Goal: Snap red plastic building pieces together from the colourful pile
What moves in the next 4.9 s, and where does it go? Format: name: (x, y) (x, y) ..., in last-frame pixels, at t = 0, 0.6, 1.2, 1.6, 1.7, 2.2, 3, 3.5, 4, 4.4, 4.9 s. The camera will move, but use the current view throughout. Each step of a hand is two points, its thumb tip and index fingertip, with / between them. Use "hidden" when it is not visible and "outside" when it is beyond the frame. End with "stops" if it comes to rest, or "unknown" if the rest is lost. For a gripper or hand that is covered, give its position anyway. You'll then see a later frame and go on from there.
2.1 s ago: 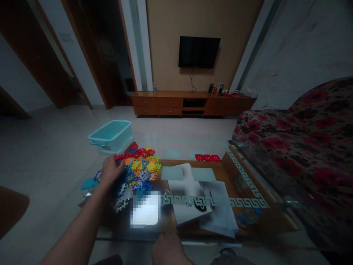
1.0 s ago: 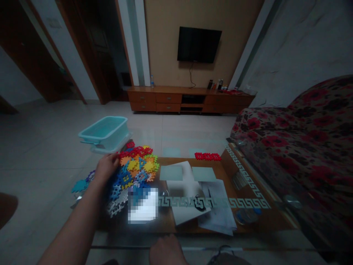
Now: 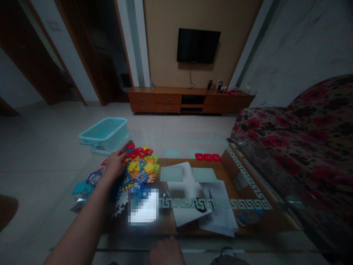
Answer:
red plastic building piece: hidden hidden hidden hidden hidden hidden hidden (168, 198) (166, 200) (164, 192) (163, 186)
red plastic building piece: hidden hidden hidden hidden hidden hidden (142, 160) (179, 192) (179, 187) (183, 181) (186, 190)
left hand: (125, 160)/(129, 157) (124, 164)/(130, 158) (125, 165)/(130, 159) (127, 162)/(129, 159) (128, 162)/(129, 159) (128, 160)/(131, 159) (151, 159)/(150, 156) (169, 184)/(170, 182) (164, 205)/(170, 184) (172, 197)/(163, 178) (167, 192)/(163, 179)
right hand: (159, 253)/(154, 258) (157, 253)/(153, 259) (157, 254)/(152, 260) (158, 252)/(153, 258) (158, 252)/(153, 259) (157, 252)/(151, 259) (167, 211)/(166, 204) (177, 194)/(177, 189) (181, 185)/(178, 184) (181, 188)/(183, 179) (187, 184)/(188, 178)

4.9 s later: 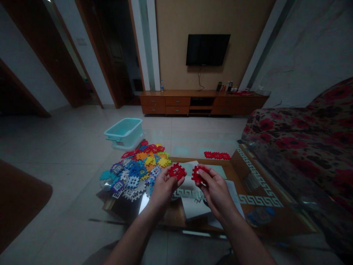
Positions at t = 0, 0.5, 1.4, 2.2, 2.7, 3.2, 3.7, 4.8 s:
red plastic building piece: (177, 172) (180, 173) (189, 174) (187, 175) (186, 178) (186, 180) (184, 187) (184, 188)
red plastic building piece: (197, 175) (195, 172) (191, 173) (189, 176) (188, 178) (188, 180) (187, 188) (186, 189)
left hand: (181, 176)/(177, 167) (184, 179)/(178, 167) (189, 180)/(187, 167) (190, 183)/(184, 170) (188, 181)/(184, 176) (187, 180)/(187, 178) (187, 179)/(191, 183) (187, 181)/(188, 186)
right hand: (199, 169)/(199, 167) (197, 171)/(199, 166) (196, 170)/(196, 170) (190, 174)/(190, 175) (187, 190)/(185, 166) (188, 190)/(184, 170) (185, 194)/(180, 175) (183, 196)/(180, 178)

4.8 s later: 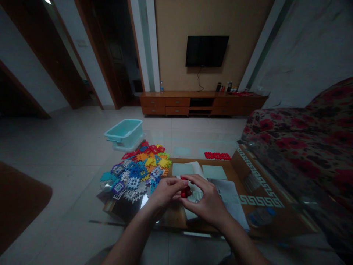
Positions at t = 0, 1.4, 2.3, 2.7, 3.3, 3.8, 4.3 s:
red plastic building piece: (185, 189) (180, 183) (183, 187) (192, 182) (193, 186) (192, 189) (183, 178)
red plastic building piece: (187, 190) (183, 183) (185, 187) (193, 182) (194, 185) (193, 189) (184, 178)
left hand: (188, 182)/(189, 186) (187, 182)/(185, 181) (184, 178)/(188, 183) (187, 193)/(187, 179) (190, 198)/(190, 186) (191, 201)/(192, 194) (187, 187)/(185, 190)
right hand: (184, 197)/(180, 178) (186, 194)/(185, 182) (191, 194)/(188, 185) (200, 185)/(200, 175) (199, 185)/(198, 176) (196, 186)/(194, 178) (191, 189)/(189, 167)

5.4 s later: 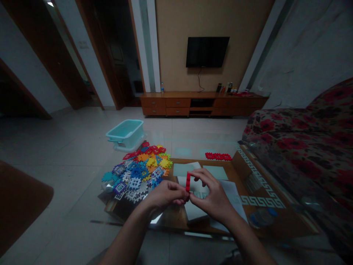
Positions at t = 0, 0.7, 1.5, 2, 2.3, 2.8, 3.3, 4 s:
red plastic building piece: (188, 183) (187, 184) (188, 183) (188, 184) (188, 183) (188, 184) (188, 184) (181, 175)
red plastic building piece: (189, 183) (189, 184) (189, 183) (189, 184) (189, 183) (189, 184) (189, 184) (183, 175)
left hand: (190, 195)/(188, 197) (190, 196)/(188, 198) (190, 196)/(189, 197) (190, 196)/(189, 197) (190, 195)/(189, 197) (189, 196)/(188, 198) (188, 197)/(188, 198) (181, 184)/(180, 185)
right hand: (194, 192)/(187, 175) (194, 193)/(187, 176) (193, 194)/(188, 176) (194, 193)/(188, 176) (194, 193)/(189, 176) (194, 193)/(188, 176) (193, 194)/(188, 176) (197, 219)/(191, 217)

